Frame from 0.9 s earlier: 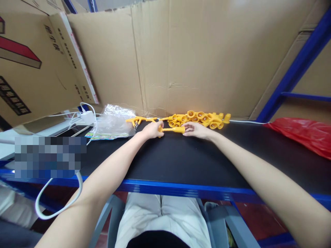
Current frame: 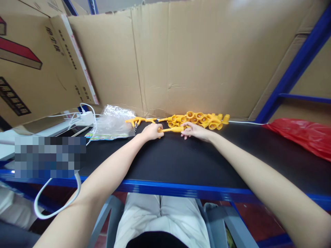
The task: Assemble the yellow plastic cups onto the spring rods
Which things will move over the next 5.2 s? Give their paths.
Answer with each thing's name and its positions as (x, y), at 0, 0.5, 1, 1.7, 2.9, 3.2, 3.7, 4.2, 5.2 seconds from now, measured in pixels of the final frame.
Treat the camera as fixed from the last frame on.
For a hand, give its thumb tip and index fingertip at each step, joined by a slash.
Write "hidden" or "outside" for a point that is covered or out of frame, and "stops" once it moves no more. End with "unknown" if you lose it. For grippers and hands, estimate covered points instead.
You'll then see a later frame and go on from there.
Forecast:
right hand: (181, 132)/(180, 128) (182, 134)/(181, 130) (181, 126)/(182, 133) (181, 128)/(184, 134) (182, 130)/(183, 131) (181, 127)/(185, 135) (180, 130)/(182, 132) (180, 130)/(184, 136) (179, 130)/(183, 135)

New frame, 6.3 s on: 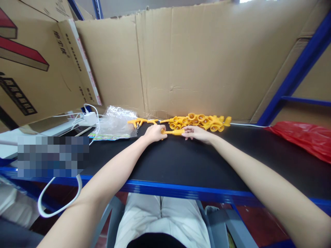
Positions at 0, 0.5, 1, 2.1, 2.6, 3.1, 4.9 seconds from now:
yellow T-handle spring rod: (168, 132) (167, 132) (169, 127) (191, 111) stops
yellow plastic cup: (179, 132) (179, 132) (181, 126) (199, 119) hidden hidden hidden
yellow T-handle spring rod: (148, 121) (148, 121) (148, 121) (148, 121) (149, 122) (152, 123) (149, 128)
left hand: (165, 135)/(165, 132) (165, 135)/(165, 132) (166, 128)/(164, 119) (149, 129)/(146, 127) (147, 130)/(150, 129) (153, 129)/(153, 130) (154, 130)/(154, 129)
right hand: (182, 135)/(181, 132) (182, 135)/(182, 132) (184, 129)/(184, 124) (197, 122)/(197, 114) (194, 123)/(194, 110) (234, 115)/(235, 108) (222, 123)/(224, 122)

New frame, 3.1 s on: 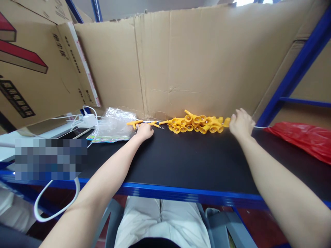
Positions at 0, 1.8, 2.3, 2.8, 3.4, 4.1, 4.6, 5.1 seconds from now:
yellow T-handle spring rod: (151, 125) (148, 130) (149, 131) (155, 132) (163, 134) (165, 135) (167, 136) (167, 133)
yellow plastic cup: (227, 122) (228, 121) (232, 126) (205, 132) (181, 134) (184, 136) (179, 136) (179, 130)
left hand: (152, 130)/(152, 132) (153, 131)/(153, 130) (153, 133)/(151, 132) (159, 133)/(156, 132) (157, 136)/(160, 134) (160, 136)/(162, 134) (164, 137)/(166, 134) (166, 135)/(167, 133)
right hand: (233, 116)/(234, 109) (221, 124)/(223, 123) (224, 130)/(226, 129) (202, 138)/(204, 137) (183, 139)/(179, 136) (190, 138)/(183, 133) (180, 139)/(175, 134) (181, 133)/(177, 129)

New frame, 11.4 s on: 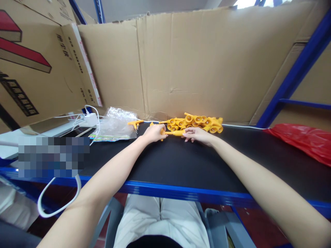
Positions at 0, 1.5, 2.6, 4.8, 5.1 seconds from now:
yellow plastic cup: (178, 133) (201, 121) hidden hidden hidden
left hand: (167, 136)/(165, 132) (158, 132)/(156, 131) (153, 132)/(151, 131) stops
right hand: (183, 135)/(182, 133) (198, 123)/(199, 116) (223, 120)/(220, 115) (220, 118)/(223, 122) (225, 112)/(227, 114)

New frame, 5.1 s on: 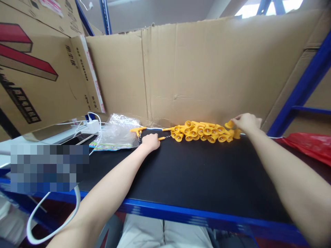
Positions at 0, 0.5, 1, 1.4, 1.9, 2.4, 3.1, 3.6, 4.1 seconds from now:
yellow T-handle spring rod: (161, 138) (161, 138) (163, 141) (167, 142) (169, 143) (170, 144) (172, 144) stops
yellow plastic cup: (229, 125) (223, 143) (210, 140) (205, 144) (193, 147) (190, 143) (185, 144) stops
left hand: (158, 141)/(156, 139) (158, 141)/(157, 139) (157, 145)/(158, 141) (163, 144)/(162, 141) (166, 146)/(163, 144) (167, 146)/(164, 144) (169, 147)/(168, 143) (169, 146)/(168, 142) (168, 145)/(168, 140)
right hand: (233, 120)/(234, 121) (226, 136)/(226, 134) (205, 147)/(212, 144) (205, 152)/(204, 147) (199, 153)/(194, 145) (195, 149)/(191, 140) (189, 146)/(185, 142) (190, 139)/(193, 150) (190, 143)/(191, 147)

